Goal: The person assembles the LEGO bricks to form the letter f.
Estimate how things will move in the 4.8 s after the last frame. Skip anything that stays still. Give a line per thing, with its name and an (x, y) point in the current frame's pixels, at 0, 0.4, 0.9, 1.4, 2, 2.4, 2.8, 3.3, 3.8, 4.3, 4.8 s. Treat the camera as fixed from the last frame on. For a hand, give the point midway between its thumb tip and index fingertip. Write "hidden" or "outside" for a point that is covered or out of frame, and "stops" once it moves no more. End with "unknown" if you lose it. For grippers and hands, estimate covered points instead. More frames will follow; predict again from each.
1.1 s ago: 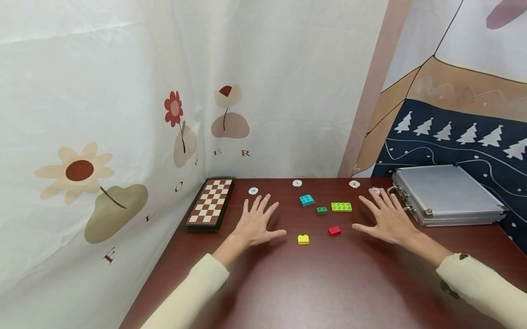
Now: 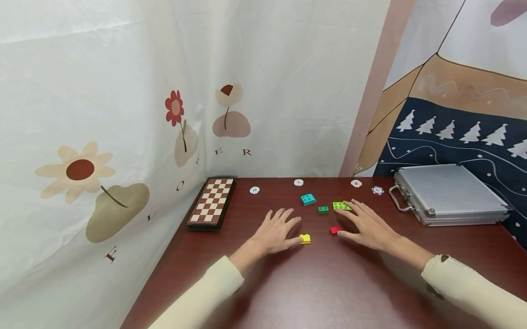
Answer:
small red LEGO brick: (335, 229) (335, 229) (336, 229) (336, 229) (336, 230) (336, 230) (337, 229) (338, 229) (338, 230) (331, 226) (323, 227)
left hand: (295, 229) (299, 235) (301, 240) (302, 239) (307, 240) stops
right hand: (330, 222) (329, 228) (329, 231) (329, 232) (329, 233) (329, 233) (328, 233) (330, 231) (329, 232) (322, 228) (314, 230)

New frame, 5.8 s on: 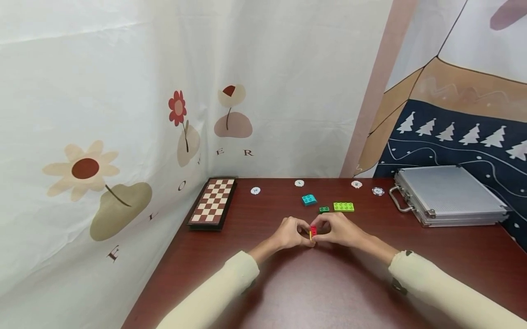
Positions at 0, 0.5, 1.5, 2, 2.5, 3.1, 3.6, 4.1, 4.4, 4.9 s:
right hand: (305, 235) (303, 234) (304, 236) (317, 220) (336, 203) (338, 207) (341, 209) (340, 210) stops

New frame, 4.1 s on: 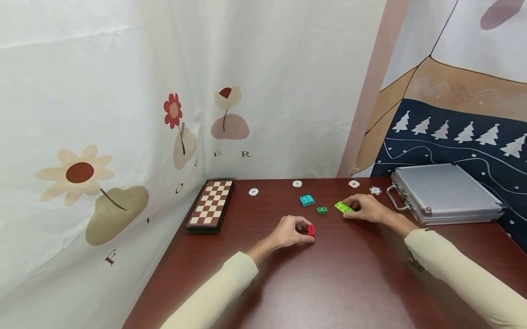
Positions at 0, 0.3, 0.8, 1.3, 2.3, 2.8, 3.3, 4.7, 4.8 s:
long lime green LEGO brick: (344, 208) (344, 210) (344, 211) (341, 210) (324, 221) (318, 225) (315, 227) stops
right hand: (338, 210) (338, 210) (336, 213) (332, 211) (315, 223) (308, 228) (305, 230) stops

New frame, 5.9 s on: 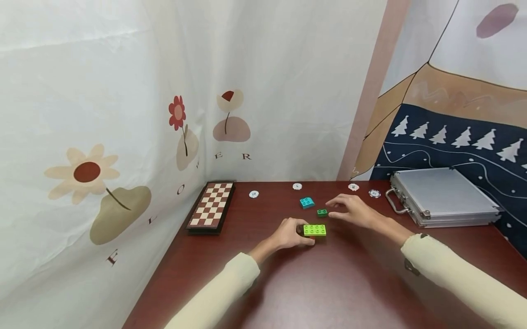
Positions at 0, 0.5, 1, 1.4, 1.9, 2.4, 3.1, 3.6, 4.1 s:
small dark green LEGO brick: (322, 213) (322, 213) (321, 213) (326, 212) (326, 213) (331, 216) (338, 215) (331, 214) (319, 222)
right hand: (322, 211) (322, 209) (317, 212) (320, 214) (319, 213) (323, 217) (330, 216) (322, 216) (310, 224)

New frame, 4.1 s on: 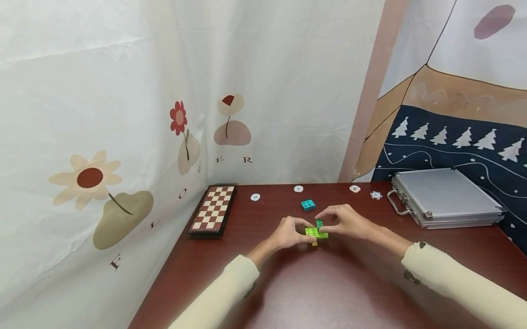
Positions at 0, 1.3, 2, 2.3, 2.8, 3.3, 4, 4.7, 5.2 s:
square turquoise LEGO brick: (308, 205) (308, 205) (308, 205) (308, 205) (308, 205) (308, 205) (308, 205) (309, 204) (323, 210)
right hand: (311, 226) (304, 231) (305, 232) (305, 232) (304, 232) (309, 216) (309, 199) (305, 204) (320, 210)

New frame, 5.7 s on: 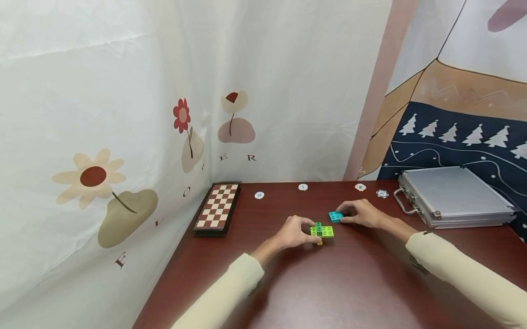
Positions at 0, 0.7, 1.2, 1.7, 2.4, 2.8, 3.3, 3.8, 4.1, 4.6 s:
square turquoise LEGO brick: (336, 217) (340, 215) (334, 209) (328, 210) (325, 222) stops
right hand: (333, 217) (335, 216) (328, 211) (323, 214) (320, 226) (319, 226) (319, 226) (317, 228) stops

